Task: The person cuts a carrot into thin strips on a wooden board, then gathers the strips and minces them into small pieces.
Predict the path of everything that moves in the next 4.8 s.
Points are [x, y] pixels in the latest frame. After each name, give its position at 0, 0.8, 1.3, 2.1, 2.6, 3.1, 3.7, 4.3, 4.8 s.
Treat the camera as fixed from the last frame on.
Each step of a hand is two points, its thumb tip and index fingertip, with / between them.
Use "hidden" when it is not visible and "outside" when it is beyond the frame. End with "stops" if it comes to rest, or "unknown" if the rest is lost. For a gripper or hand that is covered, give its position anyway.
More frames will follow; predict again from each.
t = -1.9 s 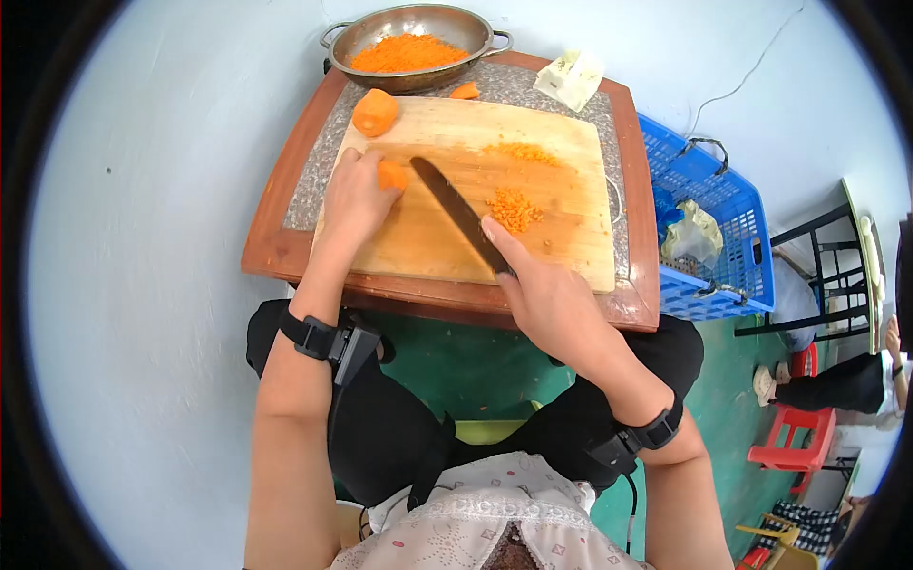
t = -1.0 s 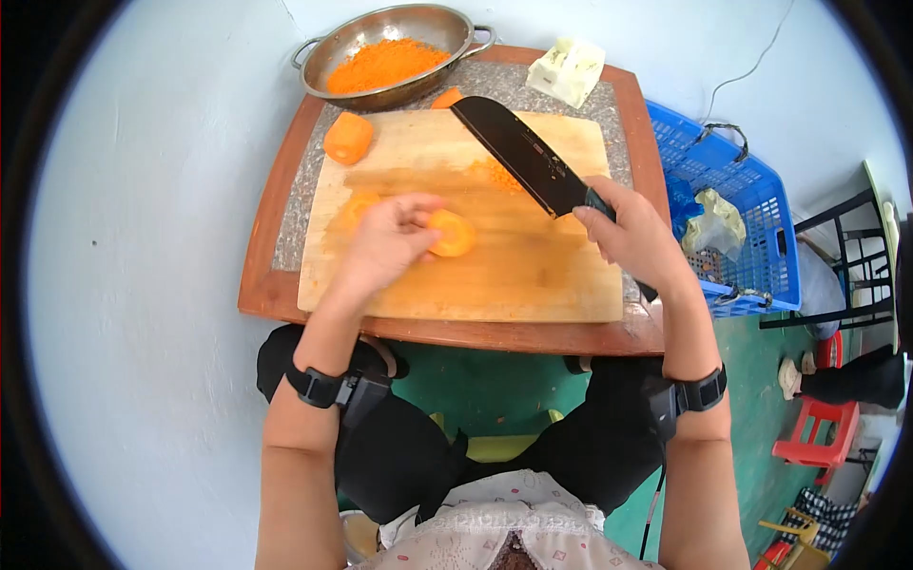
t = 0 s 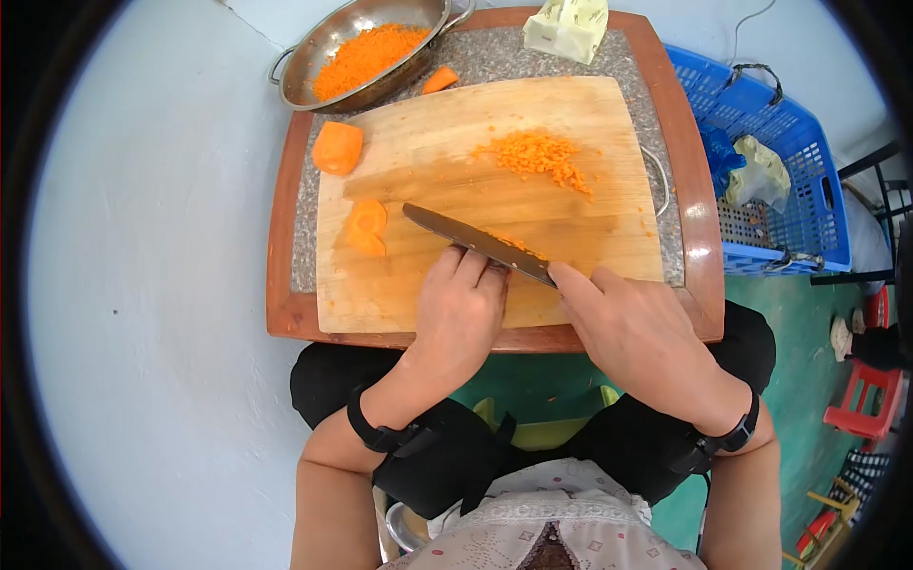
black kitchen cleaver: [485, 245] [485, 219] [491, 242] [497, 249] [467, 243] [481, 249] [468, 232] [496, 258] [513, 271]
left hand: [494, 278]/[501, 260] [495, 276]/[503, 253] [491, 283]/[498, 262] [491, 280]/[499, 261] [487, 290]/[495, 261] [487, 288]/[494, 265] [488, 280]/[494, 265] [487, 283]/[497, 269] [483, 297]/[492, 270]
right hand: [590, 315]/[574, 277] [582, 277]/[587, 265] [590, 298]/[590, 284] [603, 307]/[607, 298] [563, 301]/[560, 277] [580, 303]/[585, 293] [555, 288]/[561, 273] [601, 316]/[600, 302] [624, 326]/[604, 290]

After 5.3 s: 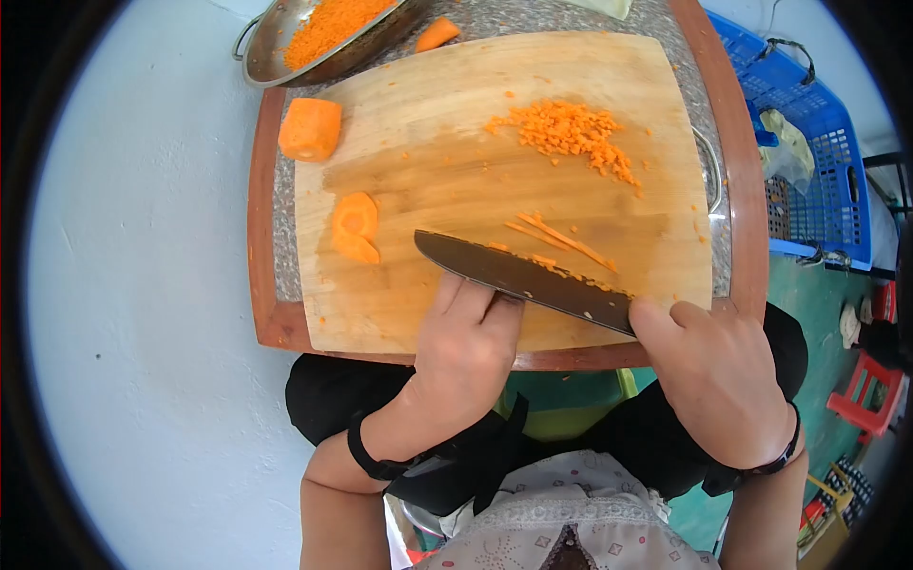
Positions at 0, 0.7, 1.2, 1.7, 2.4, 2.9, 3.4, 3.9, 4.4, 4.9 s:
black kitchen cleaver: [531, 282] [509, 285] [509, 286] [509, 291] [484, 285] [507, 295] [489, 286] [509, 295] [516, 295] [508, 284]
left hand: [503, 318]/[513, 283] [503, 302]/[518, 284] [498, 306]/[513, 294] [497, 313]/[515, 278] [499, 317]/[510, 286] [497, 321]/[510, 283] [501, 327]/[512, 291] [494, 326]/[507, 286] [498, 326]/[510, 292] [484, 305]/[498, 287]
right hand: [664, 350]/[650, 316] [637, 346]/[642, 337] [638, 342]/[638, 328] [635, 343]/[643, 340] [610, 344]/[614, 336] [637, 349]/[644, 344] [618, 341]/[625, 337] [628, 343]/[642, 340] [643, 352]/[649, 346] [632, 345]/[638, 338]

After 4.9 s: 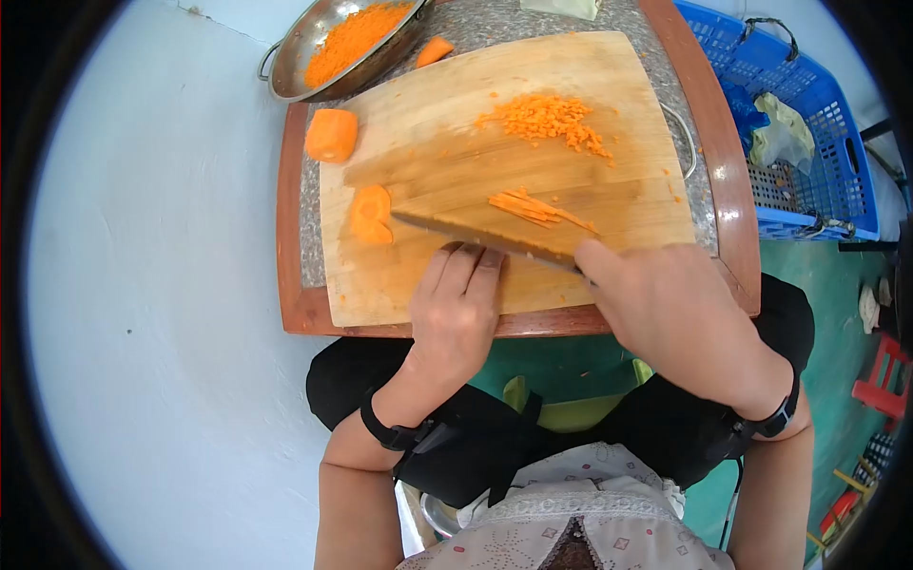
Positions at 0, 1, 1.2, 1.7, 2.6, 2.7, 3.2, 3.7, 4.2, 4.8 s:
black kitchen cleaver: [494, 241] [494, 263] [476, 240] [518, 267] [498, 260] [504, 262] [517, 269] [499, 228] [543, 158] [549, 132]
left hand: [482, 272]/[491, 253] [485, 299]/[493, 267] [486, 288]/[493, 255] [486, 296]/[494, 264] [482, 291]/[489, 258] [483, 290]/[490, 257] [486, 298]/[493, 264] [486, 272]/[498, 252] [472, 196]/[468, 191] [415, 153]/[486, 158]
right hand: [612, 292]/[614, 282] [607, 309]/[596, 283] [585, 286]/[588, 273] [638, 316]/[637, 306] [620, 306]/[621, 301] [624, 308]/[626, 303] [638, 311]/[633, 299] [584, 274]/[593, 251] [612, 228]/[616, 233] [610, 185]/[610, 199]

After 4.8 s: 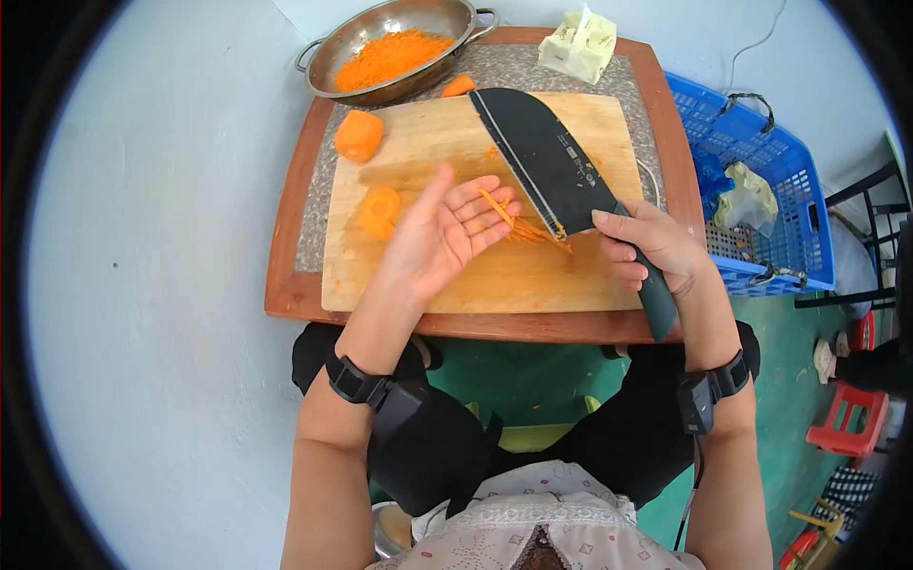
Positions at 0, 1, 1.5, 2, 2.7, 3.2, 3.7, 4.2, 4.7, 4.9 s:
black kitchen cleaver: [551, 165] [593, 169] [582, 172] [597, 165] [619, 164] stops
stack of carrot slices / strips: [525, 229] [527, 235] [523, 241] [544, 234] [563, 221] [552, 229] [563, 224] [551, 224] [562, 221] [562, 217]
left hand: [444, 163]/[495, 180] [496, 242]/[518, 213] [500, 249]/[498, 234] [531, 246]/[535, 222] [543, 223]/[545, 221] [529, 236]/[533, 224] [539, 226]/[543, 222] [529, 209]/[530, 204] [540, 225]/[539, 220] [541, 218]/[546, 213]
right hand: [591, 210]/[589, 223] [627, 222]/[629, 233] [616, 228]/[619, 238] [627, 224]/[629, 231] [641, 221]/[645, 232] [638, 222]/[646, 235] stops

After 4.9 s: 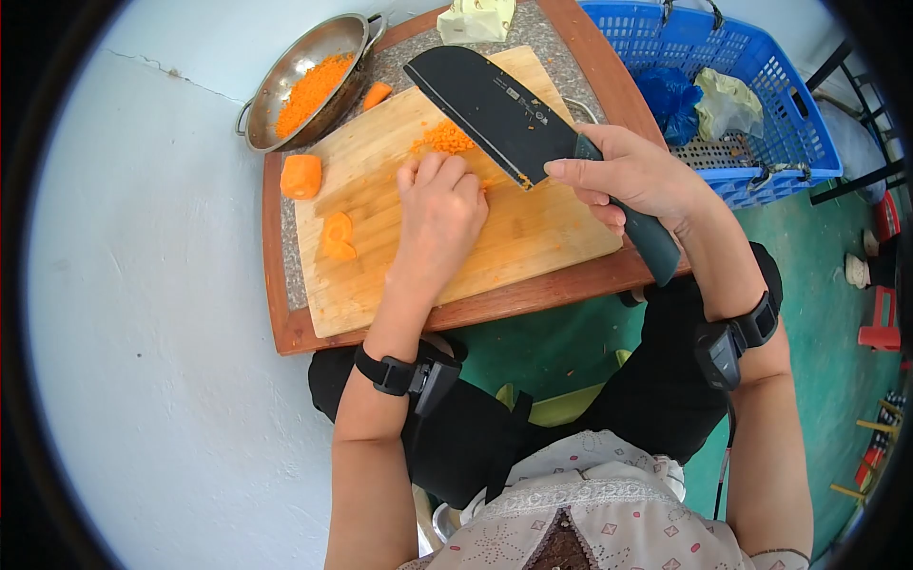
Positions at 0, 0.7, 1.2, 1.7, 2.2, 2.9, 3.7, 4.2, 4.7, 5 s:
black kitchen cleaver: [502, 118] [504, 116] [510, 115] [508, 114] [508, 116] [503, 115] [484, 130] [462, 179] [448, 205] [457, 187]
stack of carrot slices / strips: [485, 187] [480, 185] [486, 182] [463, 201] [439, 222] [442, 223] stops
left hand: [475, 193]/[475, 187] [468, 189]/[468, 182] [472, 189]/[472, 188] [463, 183]/[462, 182] [414, 226]/[414, 223] [434, 239]/[431, 216] [440, 234]/[438, 219] [445, 229]/[439, 218] [446, 236]/[439, 221] [446, 237]/[440, 221]
right hand: [543, 169]/[569, 179] [544, 167]/[573, 180] [546, 168]/[573, 175] [547, 168]/[572, 177] [551, 169]/[574, 177] [544, 167]/[562, 171] [527, 181]/[536, 183] [538, 231]/[545, 215] [534, 256]/[531, 233] [538, 243]/[534, 213]

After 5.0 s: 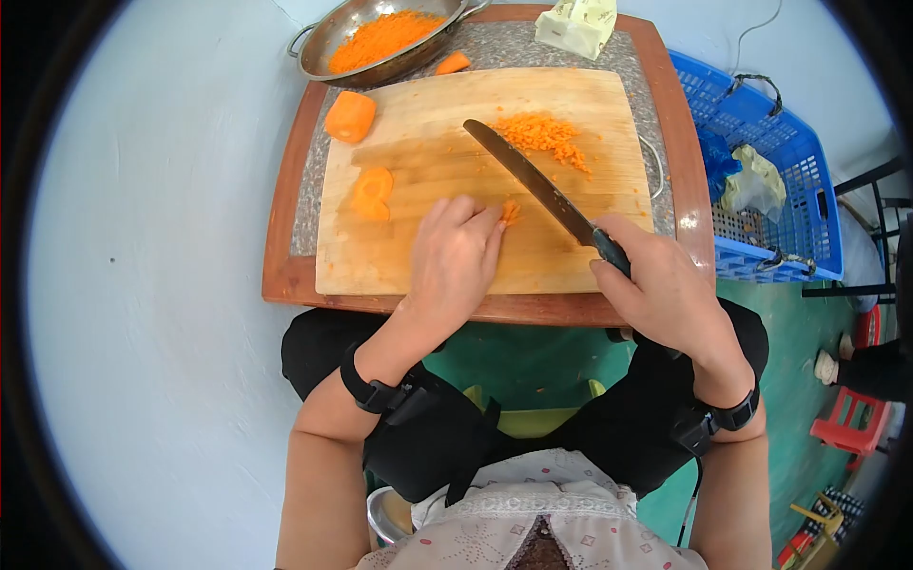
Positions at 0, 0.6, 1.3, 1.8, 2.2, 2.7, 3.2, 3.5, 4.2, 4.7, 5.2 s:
black kitchen cleaver: [538, 185] [537, 192] [533, 190] [519, 200] [510, 198] [512, 179] [511, 193] [503, 191] [498, 183] [491, 192] [495, 180]
right hand: [602, 264]/[601, 235] [604, 264]/[611, 247] [602, 268]/[605, 242] [586, 287]/[572, 234] [593, 304]/[566, 234] [574, 254]/[550, 178] [583, 277]/[553, 206] [584, 278]/[548, 210] [567, 263]/[538, 193] [573, 274]/[532, 202] [570, 259]/[537, 187]

